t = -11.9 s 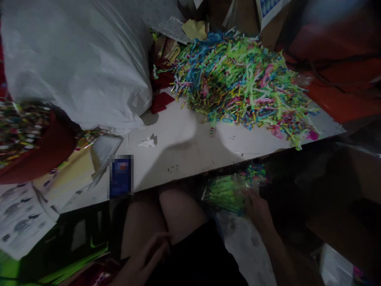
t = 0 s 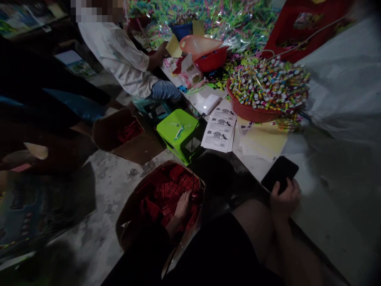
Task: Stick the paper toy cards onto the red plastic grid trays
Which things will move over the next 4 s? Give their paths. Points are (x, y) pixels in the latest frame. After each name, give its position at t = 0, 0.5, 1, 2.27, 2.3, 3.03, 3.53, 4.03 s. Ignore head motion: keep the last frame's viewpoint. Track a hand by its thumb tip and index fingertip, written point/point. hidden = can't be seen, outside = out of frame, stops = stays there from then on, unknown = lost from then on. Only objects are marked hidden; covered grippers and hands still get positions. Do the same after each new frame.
stack of red plastic grid trays: hidden hidden hidden (377, 250) outside (376, 256) outside (379, 259)
left hand: (188, 201)/(191, 191) (187, 198)/(191, 189) (196, 187)/(196, 182) (355, 253)/(343, 198) (362, 256)/(349, 202) outside/(355, 218) outside/(360, 225) (380, 276)/(358, 225)
right hand: (278, 183)/(287, 178) (278, 183)/(287, 177) (278, 183)/(287, 177) outside outside outside outside outside

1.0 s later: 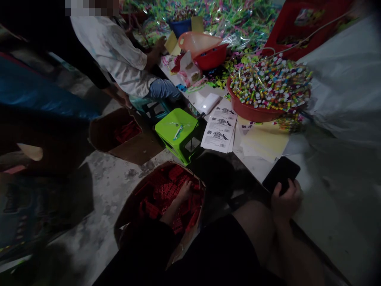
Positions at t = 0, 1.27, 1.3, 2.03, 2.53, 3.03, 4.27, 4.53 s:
stack of red plastic grid trays: hidden outside outside (380, 258) outside outside (374, 260) (375, 261)
left hand: (196, 188)/(195, 182) (360, 257)/(347, 201) (367, 260)/(354, 204) outside/(358, 219) outside/(364, 227) outside/(361, 227) outside/(367, 235) outside/(364, 231)
right hand: (279, 184)/(289, 178) outside outside outside outside outside outside outside

